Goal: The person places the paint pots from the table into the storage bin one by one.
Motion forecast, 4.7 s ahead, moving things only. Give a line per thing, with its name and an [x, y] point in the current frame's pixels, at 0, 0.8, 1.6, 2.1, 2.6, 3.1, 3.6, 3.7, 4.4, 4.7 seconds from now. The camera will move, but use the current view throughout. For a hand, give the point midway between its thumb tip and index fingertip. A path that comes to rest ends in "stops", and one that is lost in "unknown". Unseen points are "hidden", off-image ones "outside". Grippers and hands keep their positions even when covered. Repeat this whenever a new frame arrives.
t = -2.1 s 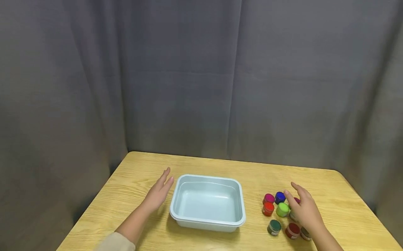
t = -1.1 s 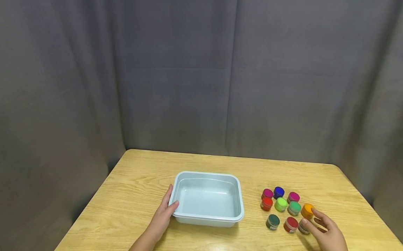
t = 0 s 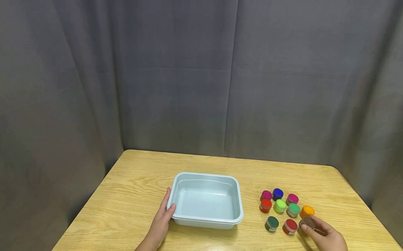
brown paint pot: [307, 224] [279, 201] [233, 186] [207, 181] [194, 181] [190, 188] [187, 192] stops
right hand: [300, 214] [274, 193] [230, 180] [205, 176] [192, 177] [189, 185] [187, 188] [187, 188] [193, 181] [202, 177]

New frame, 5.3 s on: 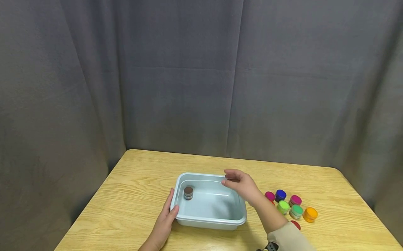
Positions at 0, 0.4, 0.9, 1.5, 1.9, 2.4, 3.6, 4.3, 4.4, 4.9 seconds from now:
dark red paint pot: [295, 226] [295, 226] [295, 226] [295, 226] [295, 226] [295, 226] [294, 224] [284, 205] [280, 202] [261, 194]
right hand: [223, 174] [242, 175] [267, 183] [285, 204] [287, 209] [286, 212] [285, 213] [277, 197] [273, 194] [255, 186]

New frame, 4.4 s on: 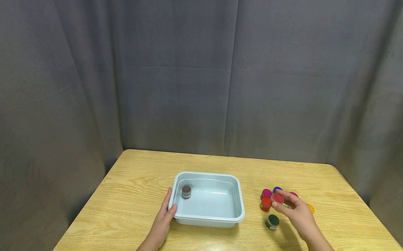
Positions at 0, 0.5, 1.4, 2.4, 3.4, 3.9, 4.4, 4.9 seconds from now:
dark red paint pot: [277, 199] [258, 192] [228, 182] [203, 181] [197, 190] stops
right hand: [271, 191] [253, 184] [225, 178] [201, 179] [195, 187] [196, 188] [201, 183] [218, 177]

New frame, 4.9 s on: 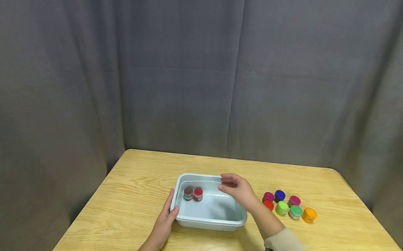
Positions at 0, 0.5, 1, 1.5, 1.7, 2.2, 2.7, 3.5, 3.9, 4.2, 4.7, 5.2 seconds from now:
dark green paint pot: [274, 226] [274, 226] [274, 226] [274, 226] [274, 226] [274, 226] [274, 225] [273, 217] [267, 206] [257, 197] [238, 188] [220, 183]
right hand: [219, 178] [241, 180] [260, 194] [268, 206] [269, 209] [270, 214] [269, 216] [268, 209] [262, 198] [252, 190] [235, 181] [218, 179]

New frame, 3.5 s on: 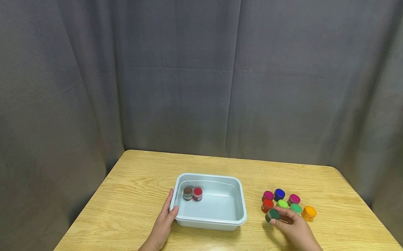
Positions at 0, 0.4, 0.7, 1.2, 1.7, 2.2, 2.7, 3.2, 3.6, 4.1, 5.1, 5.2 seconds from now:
dark green paint pot: [273, 216] [266, 205] [256, 196] [237, 187] [219, 183] [212, 184] [208, 189] [208, 193] stops
right hand: [268, 208] [261, 197] [251, 189] [234, 181] [217, 178] [210, 180] [206, 185] [207, 190] [207, 191] [208, 190] [222, 180] [227, 178]

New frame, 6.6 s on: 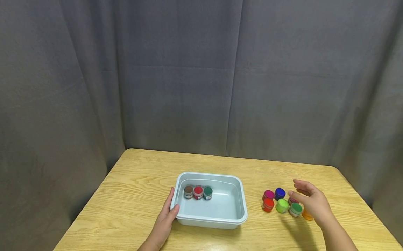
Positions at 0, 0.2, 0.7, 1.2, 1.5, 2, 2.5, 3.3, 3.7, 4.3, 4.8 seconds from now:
orange paint pot: [307, 215] [307, 215] [307, 215] [309, 212] [309, 212] [310, 212] [310, 204] [290, 191] [272, 187] [249, 182] [230, 182]
right hand: [286, 183] [293, 187] [303, 196] [303, 201] [302, 202] [302, 203] [303, 196] [283, 185] [267, 181] [245, 177] [227, 177]

